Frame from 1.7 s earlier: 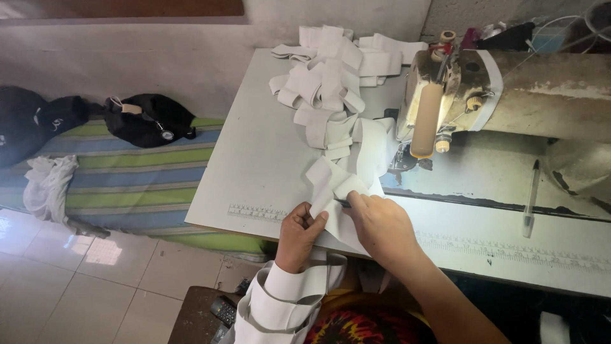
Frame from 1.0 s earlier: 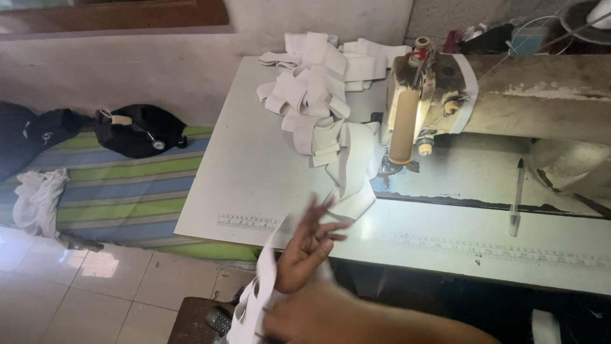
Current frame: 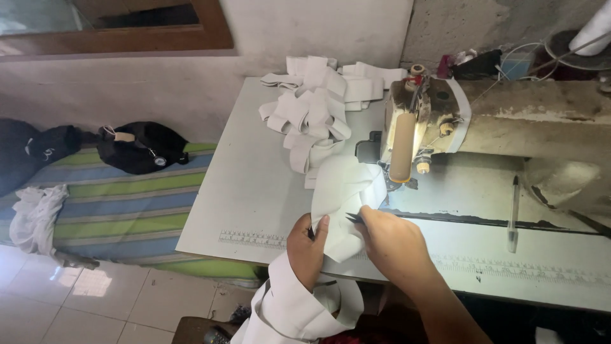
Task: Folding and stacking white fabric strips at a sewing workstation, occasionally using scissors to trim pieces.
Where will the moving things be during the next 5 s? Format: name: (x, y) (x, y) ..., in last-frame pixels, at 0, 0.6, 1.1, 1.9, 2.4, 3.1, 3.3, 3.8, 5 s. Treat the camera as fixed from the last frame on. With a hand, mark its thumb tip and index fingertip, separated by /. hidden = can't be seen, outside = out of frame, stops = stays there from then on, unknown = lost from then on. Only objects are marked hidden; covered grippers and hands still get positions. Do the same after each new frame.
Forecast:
blue thread snips: (356, 219) (346, 215) hidden hidden hidden (409, 192) (447, 198) stops
white fabric strip loop: (359, 177) (359, 177) (359, 177) (359, 177) (305, 239) (337, 243) (340, 241) (300, 291) (405, 255)
white fabric strip loop: (339, 215) (333, 233) (329, 235) (241, 276) hidden hidden hidden hidden hidden
left hand: (325, 219)/(322, 231) (322, 221)/(324, 212) (320, 220)/(324, 210) (267, 299)/(279, 307) (287, 253)/(278, 228) (332, 258)/(328, 244) (334, 258)/(330, 252) (312, 269)/(324, 254) (204, 301)/(223, 277)
right hand: (367, 231)/(373, 232) (348, 223)/(361, 229) (319, 138)/(326, 92) (339, 237)/(325, 214) (340, 242)/(335, 236) (399, 213)/(411, 196) (356, 238)/(362, 228) (302, 282)/(304, 239) (413, 226)/(416, 223)

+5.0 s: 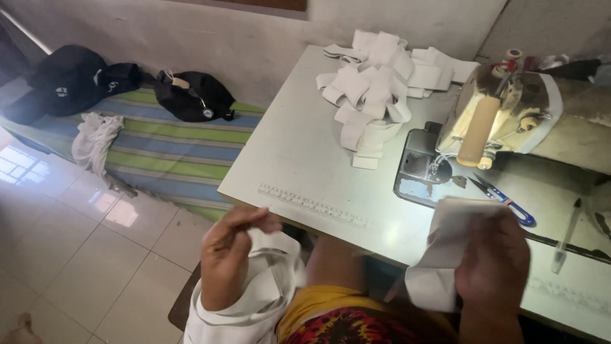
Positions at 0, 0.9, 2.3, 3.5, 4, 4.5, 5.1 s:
clear ballpoint pen: (567, 236) (567, 236) (567, 236) (567, 236) (567, 236) (597, 228) (427, 244)
white fabric strip loop: (447, 248) (315, 197) (349, 209) (352, 208) (321, 190) (318, 189) (321, 178)
left hand: (262, 233)/(279, 218) (257, 152)/(262, 156) (319, 161)/(318, 158) (341, 191)/(347, 200) (297, 165)/(306, 166) (292, 163)/(301, 163) (297, 152)/(306, 153)
right hand: (468, 220)/(470, 217) (373, 255)/(368, 235) (398, 250)/(383, 244) (352, 228)/(360, 221) (466, 228)/(458, 219) (588, 249)/(571, 231) (452, 256)/(443, 251)

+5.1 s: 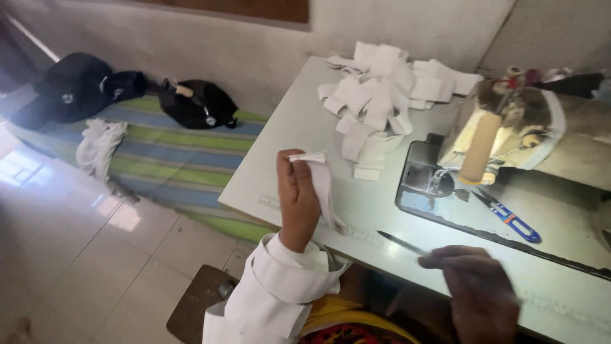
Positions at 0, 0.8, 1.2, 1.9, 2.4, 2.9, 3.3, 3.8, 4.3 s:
clear ballpoint pen: (430, 256) (367, 297) (368, 275) (391, 306) (385, 290) (382, 264) (419, 289) (415, 276) (398, 289)
white fabric strip loop: (322, 186) (343, 204) (344, 212) (329, 208) (336, 211) (348, 221) (335, 213) (343, 226) (353, 241)
left hand: (298, 159)/(306, 160) (318, 177)/(324, 174) (322, 186)/(329, 185) (302, 180)/(315, 181) (312, 185)/(323, 186) (323, 199)/(332, 198) (320, 184)/(323, 175) (333, 193)/(335, 184) (347, 201)/(347, 190)
right hand: (456, 269)/(446, 264) (372, 301)/(378, 292) (370, 268)/(368, 264) (415, 310)/(416, 304) (390, 289)/(387, 282) (375, 251)/(371, 249) (420, 279)/(423, 274) (401, 274)/(402, 266) (377, 271)/(375, 261)

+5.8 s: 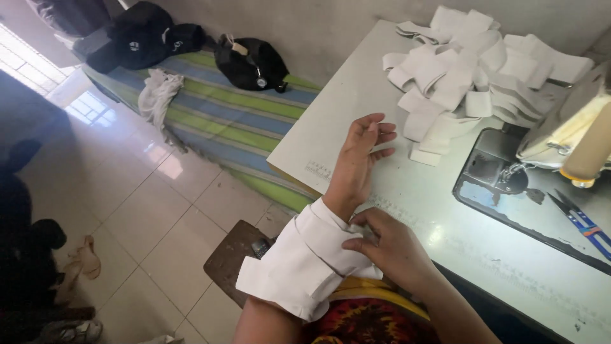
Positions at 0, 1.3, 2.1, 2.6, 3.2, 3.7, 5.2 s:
clear ballpoint pen: hidden hidden (489, 249) (490, 274) (494, 317) hidden hidden
white fabric strip loop: (329, 229) (426, 235) (392, 186) (405, 189) (417, 203) (437, 231) (371, 164)
left hand: (372, 126)/(382, 119) (382, 198)/(396, 183) (321, 151)/(321, 150) (306, 146)/(301, 145) (358, 133)/(354, 130) (424, 198)/(448, 201) (352, 118)/(361, 120)
right hand: (345, 240)/(355, 227) (428, 225)/(425, 214) (444, 240)/(452, 236) (496, 230)/(511, 210) (458, 303)/(452, 279) (459, 215)/(469, 220) (467, 300)/(449, 281)

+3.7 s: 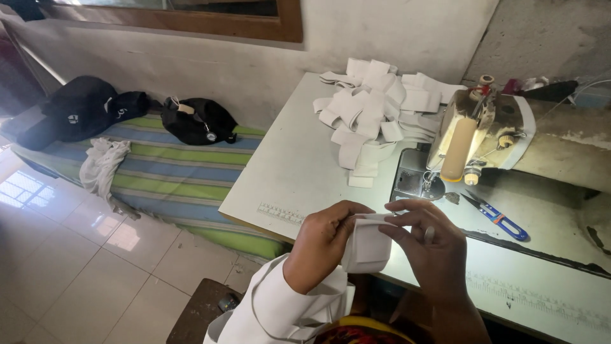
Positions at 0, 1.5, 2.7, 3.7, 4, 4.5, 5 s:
clear ballpoint pen: hidden hidden (392, 288) (378, 264) (381, 259) (375, 256) (384, 250)
white fabric strip loop: (368, 243) (304, 196) (299, 205) (338, 212) (329, 216) (337, 226) (336, 224)
left hand: (352, 216)/(371, 215) (279, 160)/(289, 160) (275, 177)/(287, 177) (318, 189)/(326, 186) (308, 194)/(314, 196) (313, 200)/(320, 200) (324, 190)/(330, 185)
right hand: (383, 226)/(391, 228) (405, 299)/(386, 285) (392, 298)/(382, 281) (360, 254)/(356, 248) (367, 254)/(362, 253) (363, 250)/(355, 252) (387, 269)/(386, 261)

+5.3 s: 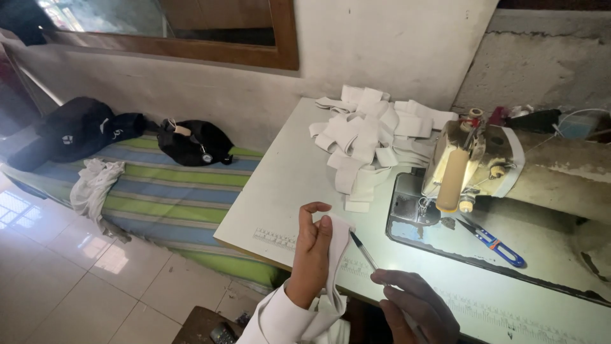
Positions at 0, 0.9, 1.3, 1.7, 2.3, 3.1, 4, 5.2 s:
clear ballpoint pen: (385, 280) (408, 275) (409, 267) (409, 259) (409, 250) (368, 278) (470, 266) (436, 262)
white fabric strip loop: (335, 253) (325, 257) (327, 273) (429, 112) stops
white fabric strip loop: hidden hidden hidden (279, 280) (374, 258) (353, 249) (346, 227) (378, 265)
left hand: (324, 217)/(330, 211) (321, 221)/(325, 218) (250, 235)/(256, 228) (298, 184)/(305, 176) (368, 272)/(365, 238) (319, 222)/(324, 222) (254, 193)/(260, 194) (366, 241)/(372, 231)
right hand: (383, 299)/(385, 291) (408, 281)/(396, 267) (345, 260)/(340, 244) (300, 293)/(299, 278) (386, 230)/(379, 230) (359, 270)/(368, 268) (435, 254)/(442, 252) (387, 250)/(400, 251)

